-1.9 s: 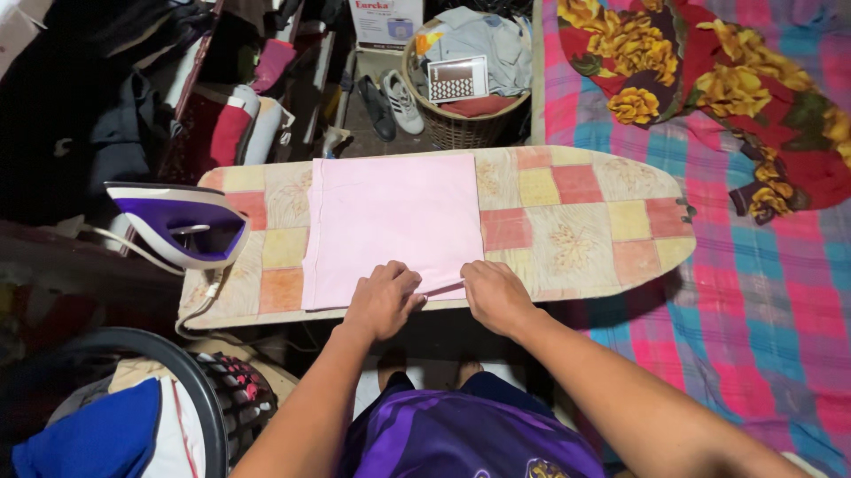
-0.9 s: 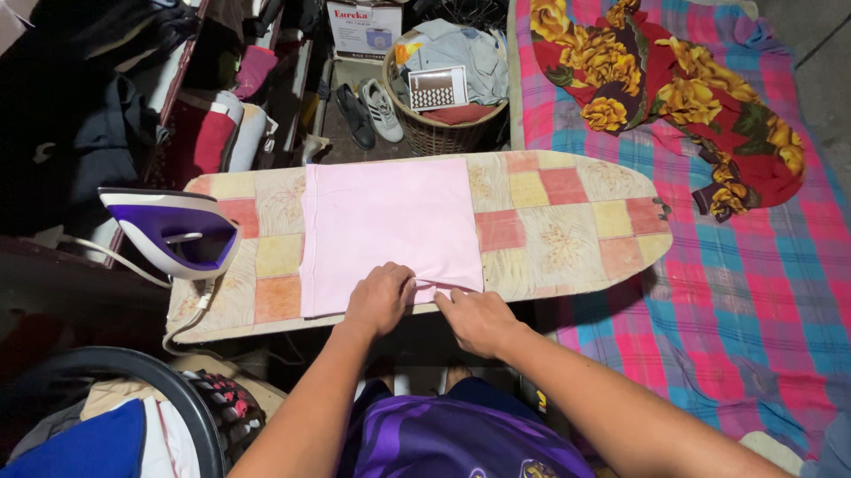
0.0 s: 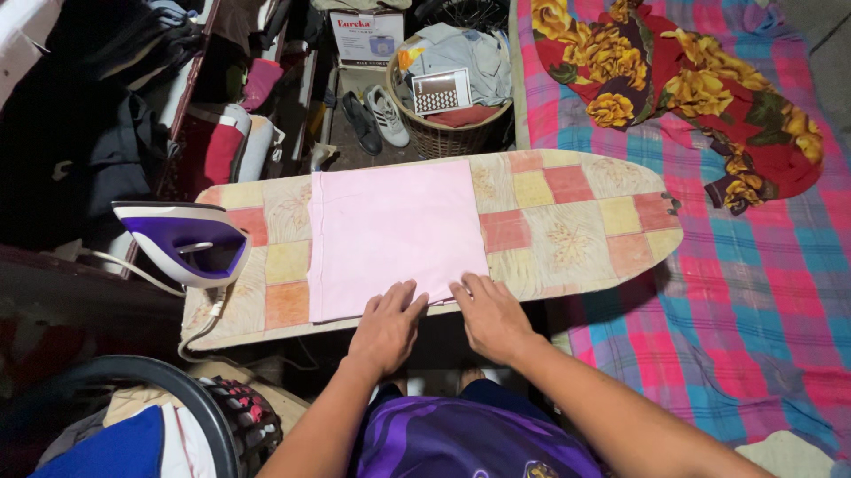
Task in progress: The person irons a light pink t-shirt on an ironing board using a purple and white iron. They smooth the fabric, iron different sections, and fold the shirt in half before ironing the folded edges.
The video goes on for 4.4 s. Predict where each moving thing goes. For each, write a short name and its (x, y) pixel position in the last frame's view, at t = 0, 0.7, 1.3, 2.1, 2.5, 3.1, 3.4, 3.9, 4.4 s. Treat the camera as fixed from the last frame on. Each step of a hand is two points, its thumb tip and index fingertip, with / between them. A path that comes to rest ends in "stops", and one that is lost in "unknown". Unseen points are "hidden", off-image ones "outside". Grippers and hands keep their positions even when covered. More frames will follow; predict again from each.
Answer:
purple and white iron: (186, 243) (186, 243) (186, 243) (198, 235) (282, 269) (368, 285) (348, 287) (341, 292) (348, 321)
left hand: (415, 328)/(425, 296) (373, 349)/(368, 304) (299, 320)/(285, 306) (214, 248)/(200, 255) (290, 264)/(296, 269) (335, 270)/(337, 258) (330, 293)/(329, 269) stops
right hand: (471, 319)/(455, 285) (521, 340)/(492, 294) (500, 336)/(491, 289) (443, 342)/(442, 298) (360, 326)/(369, 281) (377, 283)/(380, 255) (352, 277)/(361, 252) (343, 283)/(355, 259) (346, 313)/(355, 288)

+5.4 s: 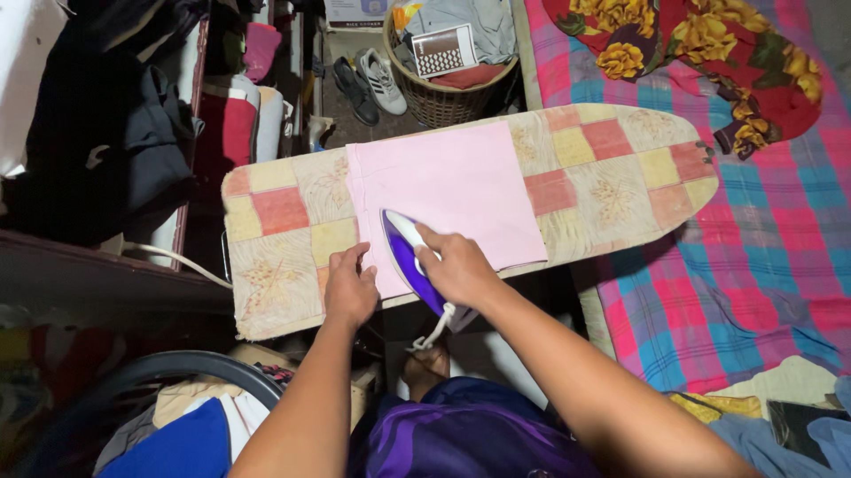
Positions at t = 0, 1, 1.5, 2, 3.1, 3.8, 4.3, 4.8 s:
purple and white iron: (422, 263) (456, 310) (453, 277) (457, 255) (455, 277) (417, 303) (491, 240) (526, 296)
left hand: (372, 271)/(366, 247) (376, 271)/(369, 249) (375, 272)/(368, 250) (374, 272)/(367, 250) (374, 272)/(368, 249) (368, 288)/(363, 246) (410, 263)/(412, 239) (452, 253)/(456, 228)
right hand: (419, 251)/(420, 230) (458, 297)/(459, 271) (457, 264)/(457, 241) (460, 246)/(461, 225) (457, 266)/(453, 245) (414, 300)/(414, 275) (492, 228)/(490, 208) (533, 272)/(527, 253)

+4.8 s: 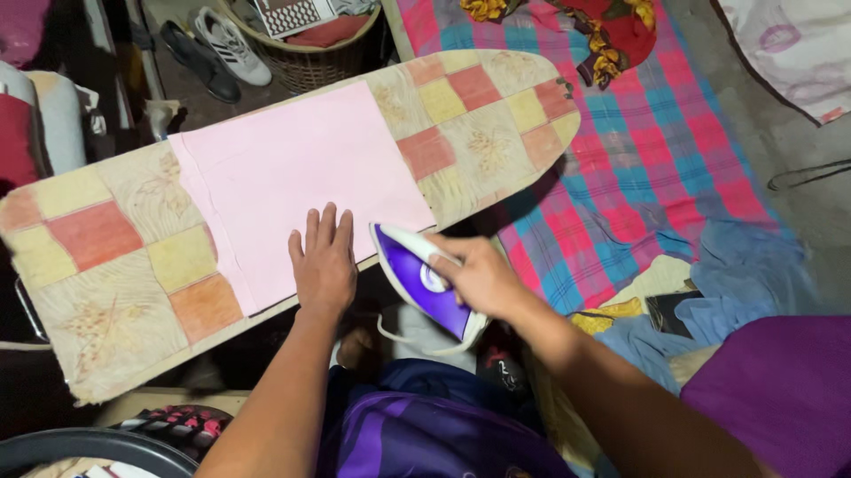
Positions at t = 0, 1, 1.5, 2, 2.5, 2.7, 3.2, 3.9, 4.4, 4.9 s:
purple and white iron: (427, 279) (412, 211) (446, 216) (449, 228) (451, 236) (455, 234) (433, 158) (364, 143) (362, 158) (365, 155)
left hand: (347, 242)/(346, 213) (345, 239)/(346, 212) (344, 243)/(348, 216) (340, 243)/(346, 217) (344, 243)/(346, 219) (346, 248)/(344, 221) (364, 254)/(360, 232) (335, 176)/(319, 151) (334, 179)/(320, 153) (328, 168)/(318, 140)
right hand: (430, 254)/(423, 231) (422, 191)/(414, 171) (449, 201)/(441, 180) (455, 209)/(455, 190) (455, 215)/(455, 200) (455, 204)/(451, 188) (429, 140)/(415, 120) (356, 124)/(350, 107) (356, 132)/(360, 123) (361, 129)/(365, 120)

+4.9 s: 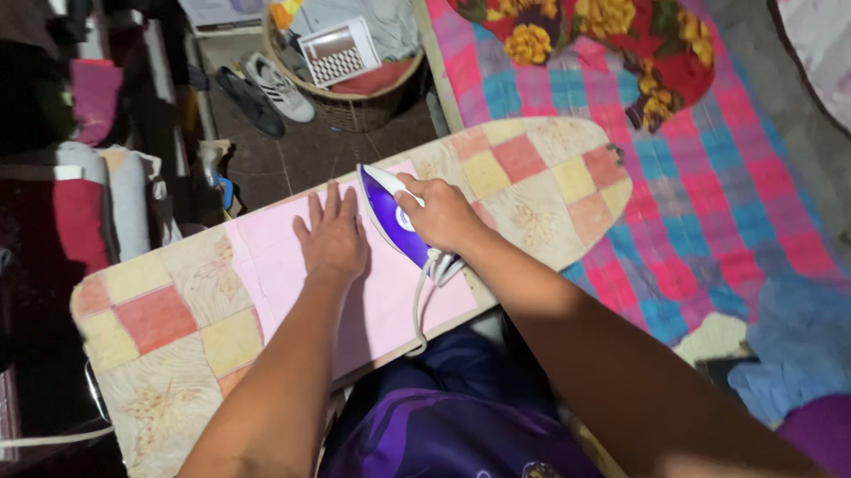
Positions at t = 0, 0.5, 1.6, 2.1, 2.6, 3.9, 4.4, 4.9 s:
purple and white iron: (400, 219) (398, 211) (292, 262) (276, 251) (275, 247) (293, 277) (293, 275) (288, 265)
left hand: (360, 220)/(350, 188) (356, 219)/(349, 187) (251, 245)/(243, 216) (248, 250)/(240, 220) (245, 253)/(238, 221) stops
right hand: (397, 196)/(401, 178) (394, 187)/(397, 171) (281, 239)/(284, 217) (261, 234)/(267, 208) (257, 232)/(266, 206) (278, 259)/(283, 233) (279, 262)/(284, 231) (270, 251)/(275, 220)

